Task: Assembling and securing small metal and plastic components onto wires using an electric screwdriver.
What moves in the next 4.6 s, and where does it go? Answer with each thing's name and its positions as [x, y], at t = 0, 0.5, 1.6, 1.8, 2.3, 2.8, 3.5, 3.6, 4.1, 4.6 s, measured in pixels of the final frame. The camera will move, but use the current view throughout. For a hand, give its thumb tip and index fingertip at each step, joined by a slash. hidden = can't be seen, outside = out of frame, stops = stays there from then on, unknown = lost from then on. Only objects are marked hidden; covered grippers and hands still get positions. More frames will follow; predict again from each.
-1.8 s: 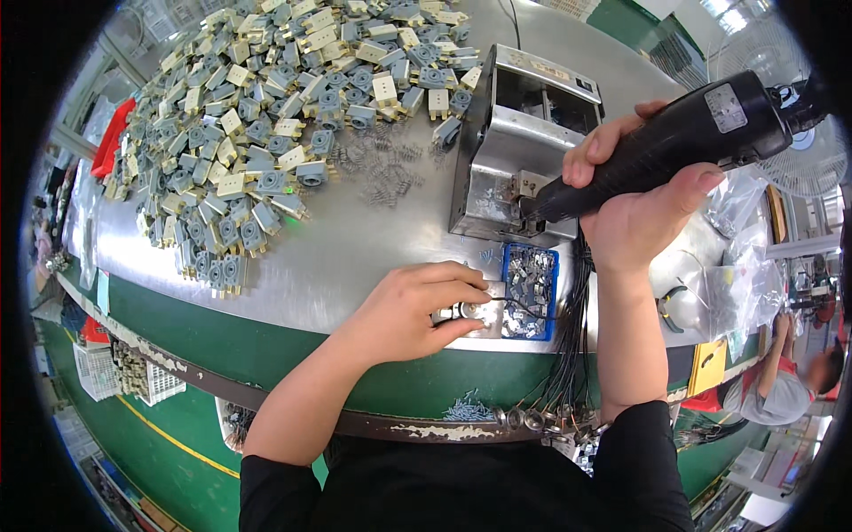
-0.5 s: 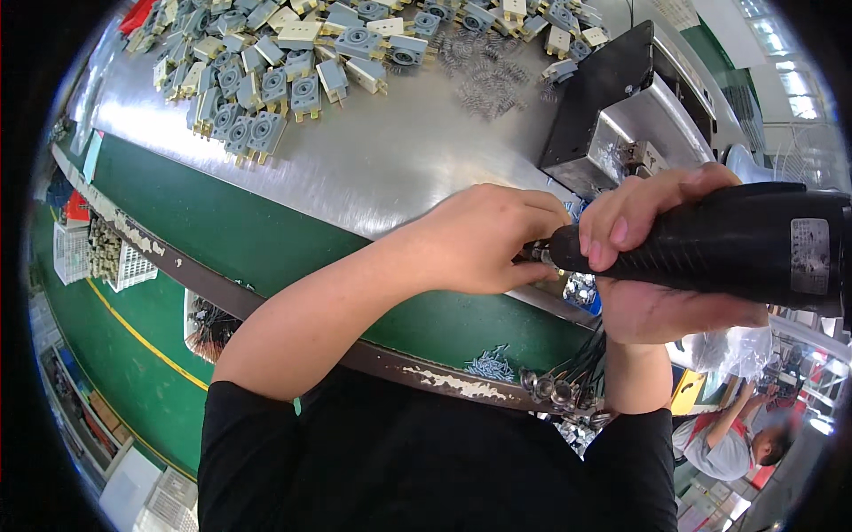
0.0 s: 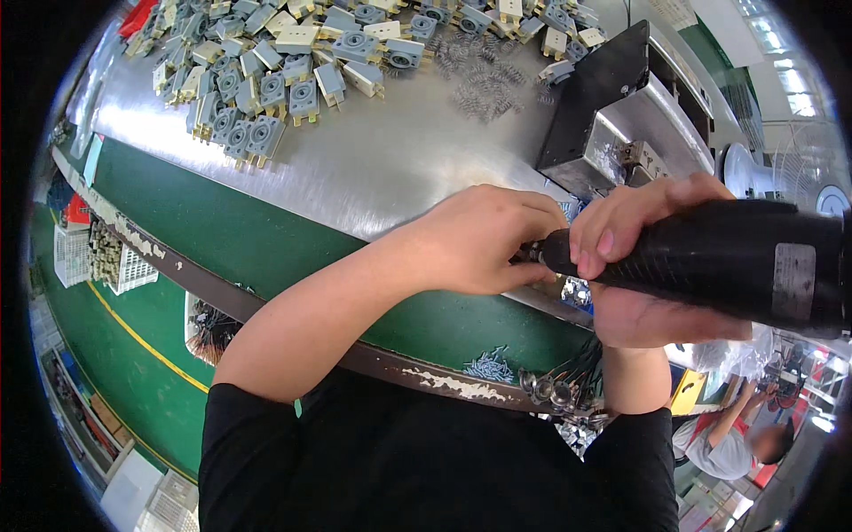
black electric screwdriver: [706, 259] [751, 218] [767, 227] stops
beige switch with metal cap and wire: [527, 254] [530, 279] [602, 323] [759, 229] [732, 224] stops
left hand: [538, 277]/[550, 241] [537, 291]/[555, 267] [553, 328]/[574, 258] [548, 340]/[558, 274] [544, 332]/[545, 295] [546, 326]/[554, 301] [592, 415]/[613, 386] [579, 410]/[595, 377] [592, 413]/[610, 371] [606, 406]/[607, 374]
right hand: [756, 369]/[679, 144] [791, 279]/[731, 142] [632, 299]/[654, 280] [741, 234]/[743, 232] [649, 278]/[650, 283] [632, 290]/[632, 293] [621, 356]/[623, 359] [631, 353]/[633, 358] [639, 349]/[634, 350] [651, 336]/[646, 339]

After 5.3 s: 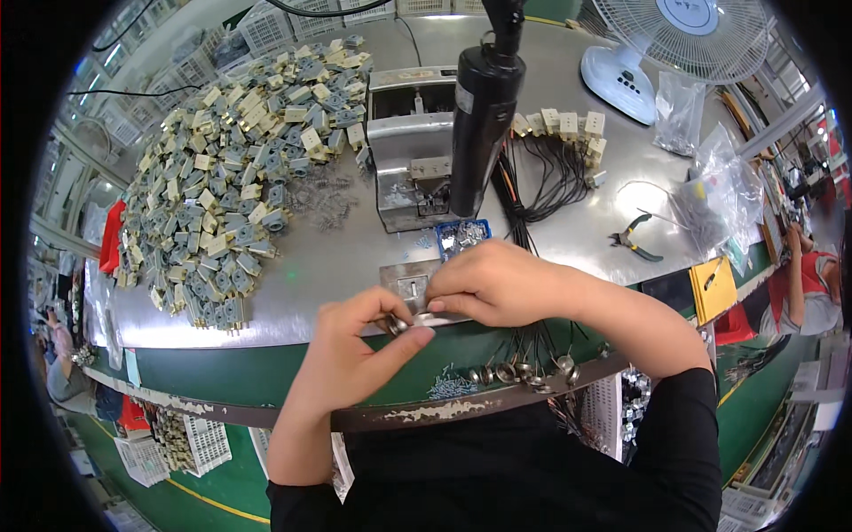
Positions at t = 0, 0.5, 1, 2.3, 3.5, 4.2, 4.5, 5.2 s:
black wire with round metal cap: [397, 323] [382, 305] [410, 299] [405, 298] [414, 290] [411, 290] [414, 290] [479, 302]
left hand: [421, 333]/[407, 323] [388, 303]/[387, 297] [408, 307]/[429, 288] [395, 305]/[392, 292] [424, 297]/[419, 275] [411, 294]/[435, 300] [417, 293]/[430, 294] [271, 333]/[252, 319]
right hand: [442, 311]/[439, 302] [432, 296]/[426, 286] [434, 286]/[437, 282] [425, 295]/[417, 281] [447, 294]/[419, 277] [443, 286]/[421, 274] [440, 292]/[418, 276] [497, 281]/[488, 268]

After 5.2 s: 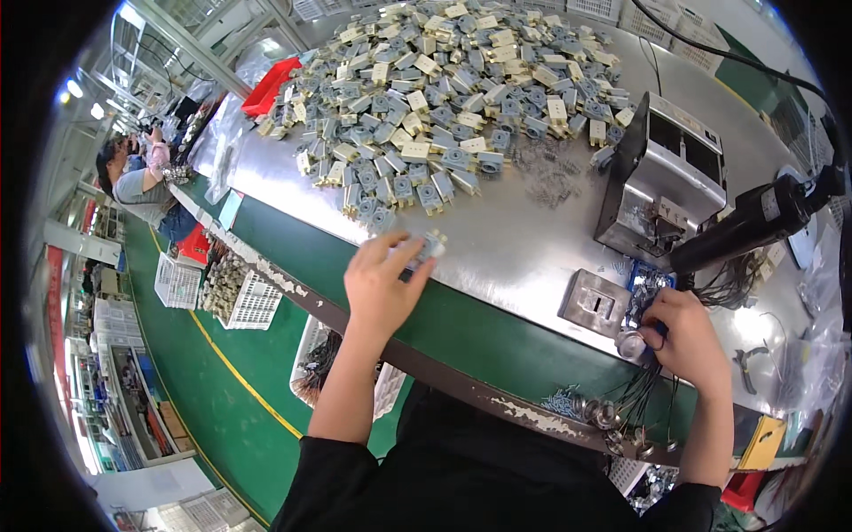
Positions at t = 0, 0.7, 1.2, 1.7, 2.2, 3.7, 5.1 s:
black wire with round metal cap: [630, 344] [735, 332] [728, 342] [692, 355] [659, 342] [606, 267] [602, 250]
grey and beige switch block: [423, 249] [590, 301] [598, 302] stops
left hand: [428, 261]/[418, 238] [576, 312]/[590, 290] [588, 315]/[595, 308] [544, 215]/[543, 199] [559, 228]/[559, 218] [580, 243]/[583, 253] [584, 275]/[582, 261]
right hand: [653, 336]/[654, 321] [683, 302]/[693, 295] [686, 301]/[691, 292] [677, 331]/[666, 326] [667, 343]/[654, 328] [606, 283]/[613, 264] [611, 265]/[617, 269]

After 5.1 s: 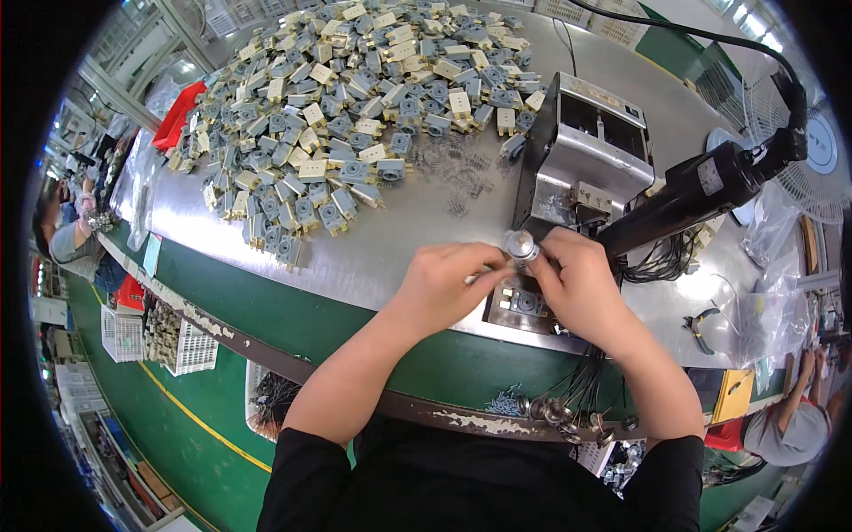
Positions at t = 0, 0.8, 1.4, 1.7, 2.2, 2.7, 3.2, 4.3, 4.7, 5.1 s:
black wire with round metal cap: [520, 246] [528, 264] [529, 262] [516, 247] [573, 322] [596, 299] [566, 288] [532, 309] stops
left hand: [505, 275]/[500, 261] [516, 278]/[516, 261] [501, 275]/[498, 260] [446, 219]/[450, 215] [487, 258]/[492, 233] [523, 314]/[526, 296] [522, 317]/[524, 298] [526, 319]/[534, 291] stops
right hand: [532, 261]/[539, 263] [523, 290]/[528, 274] [524, 294]/[547, 284] [517, 272]/[535, 265] [594, 328]/[583, 325] [618, 311]/[596, 305] [592, 306]/[578, 296] [560, 306]/[555, 298] [558, 309]/[553, 301] [564, 298]/[558, 292]

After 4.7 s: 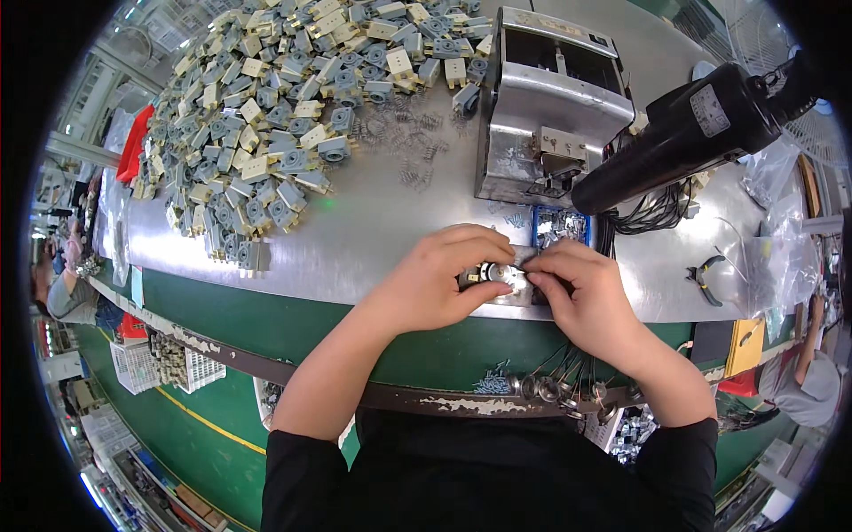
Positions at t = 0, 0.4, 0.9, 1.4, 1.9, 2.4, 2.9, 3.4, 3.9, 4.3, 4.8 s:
black electric screwdriver: [675, 138] [675, 138] [675, 138] [675, 138] [675, 138] [662, 102] [676, 73] [669, 79] [639, 191] [623, 206] [611, 254]
right hand: [540, 276]/[533, 267] [546, 262]/[537, 257] [544, 261]/[531, 241] [529, 263]/[518, 233] [556, 259]/[560, 225] [757, 125]/[613, 45] [770, 89]/[643, 10] [769, 108]/[628, 17] [769, 246]/[586, 88] [751, 288]/[578, 109] [718, 345]/[576, 176]

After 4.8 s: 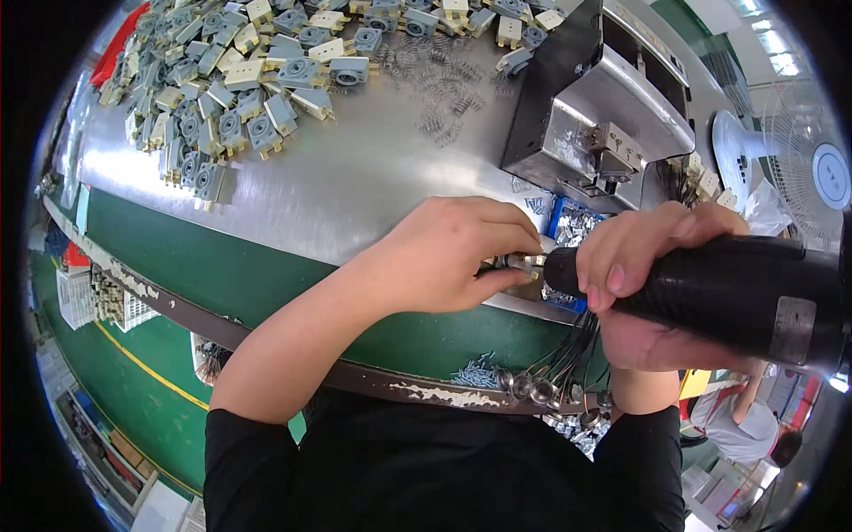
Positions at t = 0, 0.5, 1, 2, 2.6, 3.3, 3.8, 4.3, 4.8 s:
black electric screwdriver: [712, 290] [768, 192] [745, 152] [719, 209] [702, 228] [703, 261] [685, 153] [691, 159] [691, 159]
black wire with round metal cap: [519, 263] [518, 261] [513, 261] [525, 260] [516, 259] [511, 256] [520, 287] [519, 274] [518, 273]
grey and beige switch block: [503, 263] [498, 261] [494, 261] [507, 258] [507, 262] [506, 258] [502, 285] [503, 276] [506, 277]
left hand: [513, 279]/[532, 251] [509, 280]/[532, 252] [513, 281]/[531, 252] [518, 278]/[532, 246] [521, 281]/[528, 244] [517, 283]/[526, 245] [517, 298]/[534, 273] [505, 290]/[511, 252] [506, 286]/[508, 258]
right hand: [762, 387]/[683, 196] [842, 286]/[786, 100] [835, 217]/[744, 76] [836, 300]/[689, 61] [795, 337]/[653, 98] [780, 392]/[674, 110] [748, 207]/[695, 100] [542, 309]/[561, 254] [531, 297]/[550, 263]

